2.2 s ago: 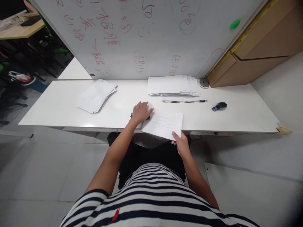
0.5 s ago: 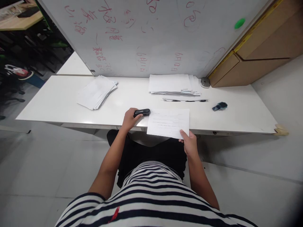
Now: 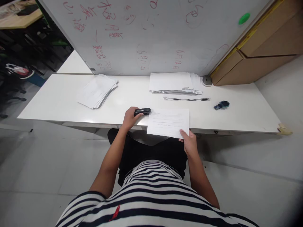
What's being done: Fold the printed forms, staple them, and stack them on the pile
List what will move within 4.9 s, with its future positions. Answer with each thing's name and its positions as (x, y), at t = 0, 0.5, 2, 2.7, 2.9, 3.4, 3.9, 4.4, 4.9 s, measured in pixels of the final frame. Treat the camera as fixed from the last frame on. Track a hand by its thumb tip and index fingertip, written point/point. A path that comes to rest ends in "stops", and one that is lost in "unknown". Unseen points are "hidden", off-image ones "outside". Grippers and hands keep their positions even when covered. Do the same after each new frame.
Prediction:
white printed form: (169, 122) (176, 119) (172, 82) stops
white printed form: hidden hidden hidden hidden hidden (94, 91) (98, 89) (103, 90) (110, 72)
left hand: (142, 114)/(140, 110) (141, 114)/(139, 110) (142, 113)/(139, 111) (142, 113)/(139, 111) (142, 113)/(139, 111) (132, 106)/(132, 102) (101, 99)/(101, 100) (109, 97)/(105, 100) (111, 84)/(109, 85)
right hand: (180, 129)/(179, 129) (188, 128)/(187, 127) (175, 97)/(182, 88) (166, 112)/(168, 106) (166, 113)/(167, 107) stops

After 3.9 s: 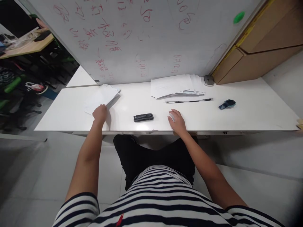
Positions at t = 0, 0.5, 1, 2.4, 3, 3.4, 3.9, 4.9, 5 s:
white printed form: (103, 99) (107, 100) (112, 85) (170, 125) (164, 132) (164, 131) (170, 135) (182, 121) (180, 122)
left hand: (106, 108)/(106, 109) (113, 105)/(110, 108) (114, 95)/(112, 95) (158, 130)/(154, 132) (169, 148)/(169, 133) (164, 147)/(162, 140) (155, 140)/(154, 135) (149, 120)/(145, 112) (148, 119)/(144, 114)
right hand: (169, 117)/(168, 112) (169, 117)/(168, 112) (169, 117)/(168, 112) (185, 136)/(181, 136) (175, 139)/(176, 144) (184, 134)/(174, 139) (182, 138)/(181, 137) (193, 133)/(191, 134) (192, 133)/(190, 135)

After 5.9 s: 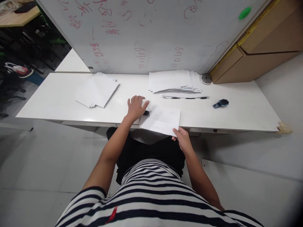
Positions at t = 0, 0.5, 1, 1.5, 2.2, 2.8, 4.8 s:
white printed form: (161, 120) (160, 120) (176, 78) (171, 80) stops
white printed form: hidden hidden (92, 91) (94, 89) (138, 99) (172, 114) (167, 128)
left hand: (147, 103)/(145, 100) (137, 98)/(138, 94) (140, 114)/(137, 107) (112, 100)/(104, 95) (140, 115)/(141, 115) (157, 124)/(156, 124) (164, 144)/(164, 130)
right hand: (173, 128)/(171, 130) (174, 128)/(171, 129) (192, 80)/(194, 80) (170, 117)/(172, 111) (174, 117)/(171, 112) (190, 128)/(179, 129) (176, 130)/(172, 129)

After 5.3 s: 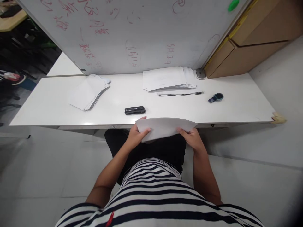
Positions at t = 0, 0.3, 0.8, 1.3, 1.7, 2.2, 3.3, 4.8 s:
white printed form: (166, 127) (159, 112) (162, 112) (164, 119) (166, 118) (157, 120) (158, 123) (177, 114)
left hand: (149, 129)/(145, 118) (146, 114)/(147, 112) (143, 116)/(144, 113) (138, 112)/(135, 108) (138, 112)/(135, 108) (136, 111)/(137, 111) (138, 111)/(137, 108) (137, 114)/(128, 104)
right hand: (178, 129)/(176, 128) (167, 116)/(168, 114) (169, 119)/(170, 118) (173, 125)/(173, 126) (173, 124)/(174, 125) (166, 124)/(166, 125) (165, 128)/(164, 129) (185, 122)/(184, 126)

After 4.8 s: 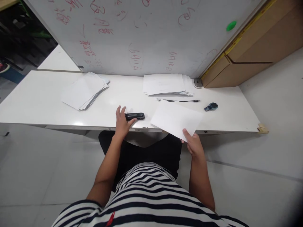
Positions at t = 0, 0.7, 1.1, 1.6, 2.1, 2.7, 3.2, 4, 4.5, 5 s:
white printed form: (176, 120) (163, 85) stops
white printed form: hidden hidden (77, 93) (80, 90) (81, 91) (83, 92) (87, 85) (106, 114) (135, 132) (140, 135)
left hand: (136, 118)/(128, 107) (131, 116)/(125, 108) (130, 116)/(121, 107) (98, 97)/(88, 92) (92, 100)/(93, 97) (92, 98)/(92, 98) (90, 99)/(90, 97) (91, 112)/(98, 110) (133, 126)/(132, 128) (124, 127)/(127, 125)
right hand: (184, 128)/(182, 132) (177, 87)/(183, 89) (174, 110)/(178, 104) (173, 112)/(177, 107) (173, 113)/(177, 107) (173, 112)/(177, 107) (172, 112)/(176, 106) (173, 122)/(169, 121) (141, 139)/(138, 137) (156, 133)/(151, 131)

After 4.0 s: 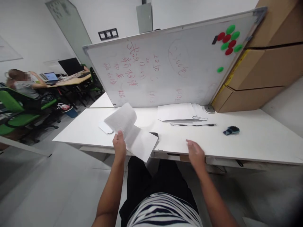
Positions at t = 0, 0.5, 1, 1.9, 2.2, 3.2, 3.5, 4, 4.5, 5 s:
white printed form: (131, 131) (151, 149) (156, 152) (156, 156) (155, 158) (176, 144) (176, 144) (168, 146) (169, 149) (169, 149)
left hand: (120, 131)/(124, 130) (149, 146)/(149, 149) (142, 146)/(145, 145) (159, 169)/(159, 157) (141, 157)/(138, 149) (154, 139)/(152, 132) (153, 138)/(150, 135) (154, 140)/(151, 134) (165, 126)/(160, 122) (153, 120)/(154, 119)
right hand: (189, 145)/(185, 145) (157, 160)/(155, 160) (172, 155)/(167, 154) (171, 156)/(166, 154) (173, 159)/(168, 153) (190, 152)/(189, 150) (192, 151)/(191, 148) (184, 150)/(182, 150) (182, 154)/(181, 152) (182, 156)/(180, 156)

